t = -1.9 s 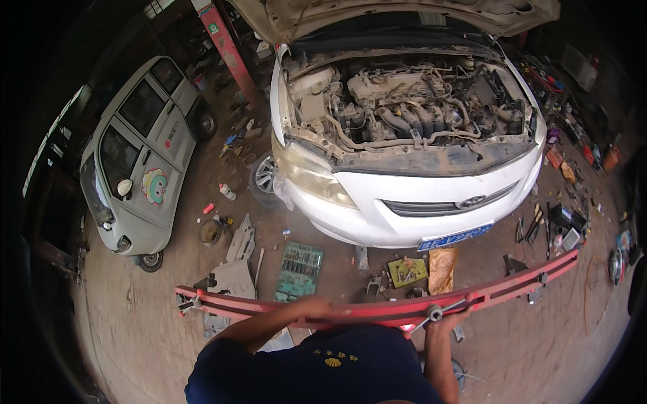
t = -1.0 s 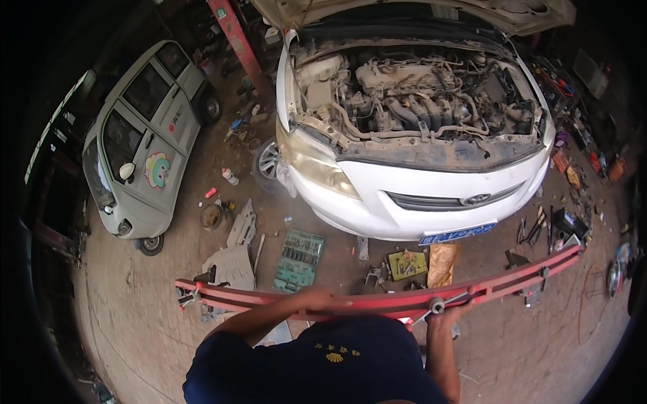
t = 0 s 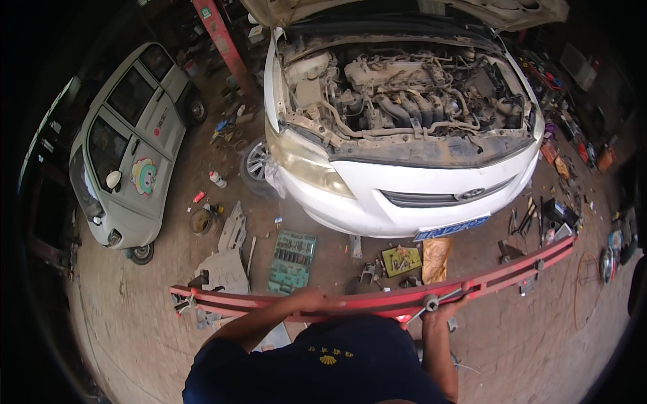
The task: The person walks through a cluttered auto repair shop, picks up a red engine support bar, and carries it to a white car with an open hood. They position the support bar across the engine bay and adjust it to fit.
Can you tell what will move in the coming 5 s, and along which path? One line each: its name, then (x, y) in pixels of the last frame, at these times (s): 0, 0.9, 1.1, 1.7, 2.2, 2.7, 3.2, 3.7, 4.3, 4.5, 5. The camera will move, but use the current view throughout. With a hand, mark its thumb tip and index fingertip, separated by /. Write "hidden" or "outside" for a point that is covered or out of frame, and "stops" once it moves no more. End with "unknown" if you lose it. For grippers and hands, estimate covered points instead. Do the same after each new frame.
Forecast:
red engine support bar: (372, 305) (392, 299) (394, 298) (404, 296) (408, 311) (397, 319) (419, 309) (428, 310) stops
left hand: (342, 305)/(323, 303) (340, 296)/(319, 300) (340, 295)/(317, 299) (343, 291)/(322, 293) (352, 306)/(329, 304) (354, 314)/(328, 310) (371, 306)/(339, 302) (374, 309)/(342, 308) (372, 308)/(342, 308) (376, 307)/(344, 310) (378, 305)/(344, 305)
right hand: (471, 291)/(454, 277) (471, 295)/(455, 280) (474, 296)/(458, 280) (479, 296)/(464, 280) (490, 310)/(473, 294) (490, 322)/(472, 305) (501, 310)/(484, 294) (509, 306)/(489, 288) (506, 302)/(486, 285) (510, 303)/(490, 287) (513, 305)/(493, 287)

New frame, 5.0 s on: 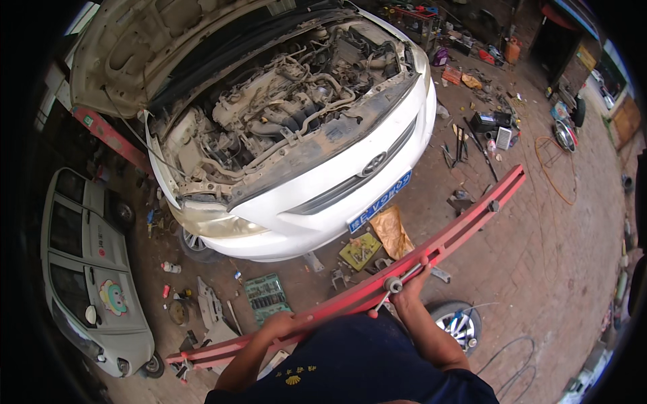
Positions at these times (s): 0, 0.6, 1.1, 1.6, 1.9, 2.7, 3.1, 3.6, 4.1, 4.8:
red engine support bar: (354, 300) (349, 305) (366, 299) (386, 291) (397, 275) (423, 150) (412, 84) (395, 60) (366, 53) (349, 72)
left hand: (310, 318)/(294, 327) (315, 319)/(297, 324) (325, 315)/(304, 324) (340, 310)/(315, 318) (351, 296)/(324, 306) (405, 169)/(374, 191) (412, 87)/(383, 103) (390, 54)/(361, 76) (351, 56)/(324, 77) (344, 60)/(321, 87)
right hand: (432, 263)/(406, 256) (434, 260)/(411, 258) (444, 255)/(426, 254) (457, 250)/(437, 250) (467, 237)/(448, 237) (474, 104)/(464, 109) (471, 53)/(467, 43) (450, 32)/(445, 28) (420, 22)/(419, 23) (407, 25)/(404, 23)

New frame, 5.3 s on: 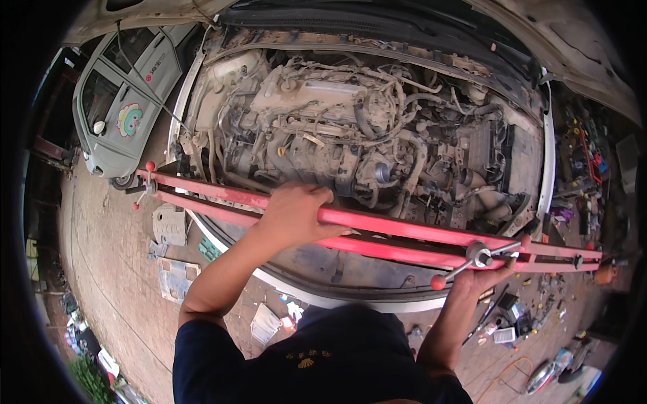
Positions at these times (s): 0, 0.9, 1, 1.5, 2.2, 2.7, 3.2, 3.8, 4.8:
red engine support bar: (389, 237) (400, 224) (400, 215) (403, 166) (400, 166) (367, 169) (334, 179) (324, 167) (324, 135)
left hand: (339, 230)/(319, 204) (220, 199)/(230, 185) (218, 194)/(229, 181) (214, 178)/(228, 163) (221, 174)/(236, 160) (236, 170)/(252, 164) (222, 174)/(240, 163) (193, 176)/(212, 156) (198, 133)/(220, 121)
right hand: (515, 254)/(522, 234) (522, 236)/(514, 216) (527, 227)/(515, 214) (526, 173)/(507, 154) (517, 175)/(497, 157) (532, 175)/(534, 158) (529, 164)/(536, 149) (527, 168)/(538, 155) (521, 147)/(517, 135)

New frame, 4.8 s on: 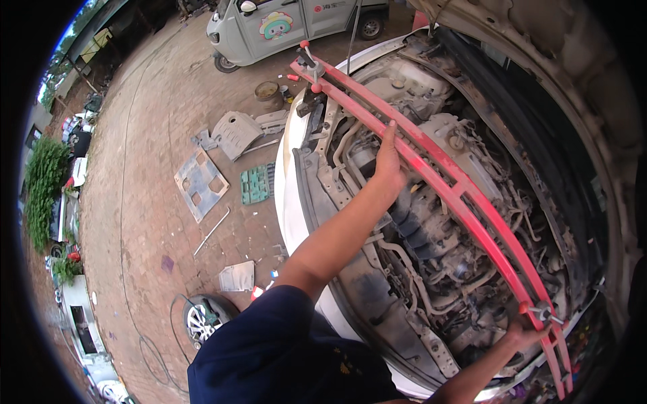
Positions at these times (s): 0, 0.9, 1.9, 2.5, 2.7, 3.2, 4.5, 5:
left hand: (394, 122)/(410, 129) (362, 277)/(364, 268) (365, 278)/(371, 268) (366, 275)/(373, 262) (365, 274)/(371, 260) (361, 275)/(370, 260) (370, 297)/(381, 281) (370, 301)/(382, 285)
right hand: (551, 320)/(554, 310) (547, 322)/(542, 304) (419, 333)/(437, 330) (424, 332)/(437, 332) (423, 333)/(436, 332) (422, 331)/(434, 328) (426, 337)/(436, 334) (428, 337)/(438, 334)

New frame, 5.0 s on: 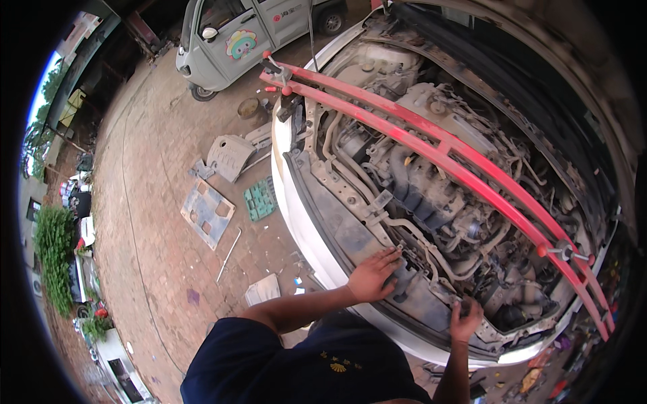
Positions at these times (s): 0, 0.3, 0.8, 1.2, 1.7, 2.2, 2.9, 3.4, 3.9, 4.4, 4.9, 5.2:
left hand: (393, 280)/(400, 262) (395, 283)/(404, 265) (393, 278)/(400, 261) (388, 273)/(395, 259) (385, 271)/(392, 257) (386, 273)/(393, 258) (388, 275)/(396, 261) (388, 280)/(397, 265) (386, 278)/(396, 262) (369, 252)/(363, 232) (370, 249)/(361, 231) (374, 253)/(368, 236)
right hand: (458, 304)/(467, 299) (461, 304)/(469, 300) (457, 302)/(466, 300) (453, 299)/(462, 298) (451, 298)/(461, 298) (451, 299)/(461, 298) (454, 302)/(463, 301) (457, 304)/(469, 301) (456, 305)/(469, 301) (446, 309)/(458, 300) stops

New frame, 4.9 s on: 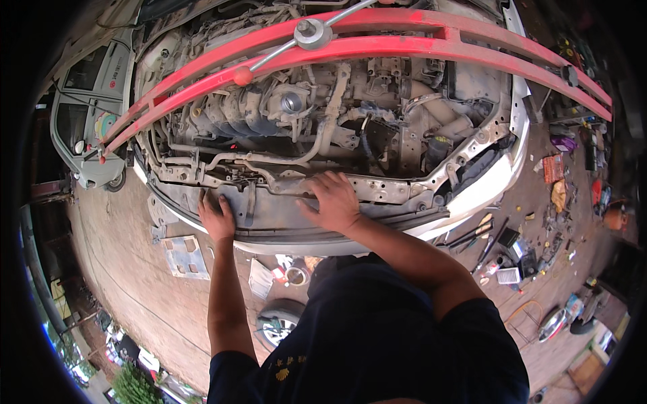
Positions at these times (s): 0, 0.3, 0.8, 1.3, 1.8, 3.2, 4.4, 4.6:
left hand: (221, 197)/(207, 189) (223, 197)/(210, 190) (226, 200)/(212, 191) (225, 203)/(212, 192) (223, 201)/(213, 191) (229, 207)/(219, 199) unknown
right hand: (302, 201)/(309, 186) (307, 196)/(313, 183) (316, 190)/(321, 179) (319, 186)/(321, 171) (310, 192)/(318, 173) (309, 207)/(312, 189) (320, 217)/(319, 203) (320, 217)/(317, 203)

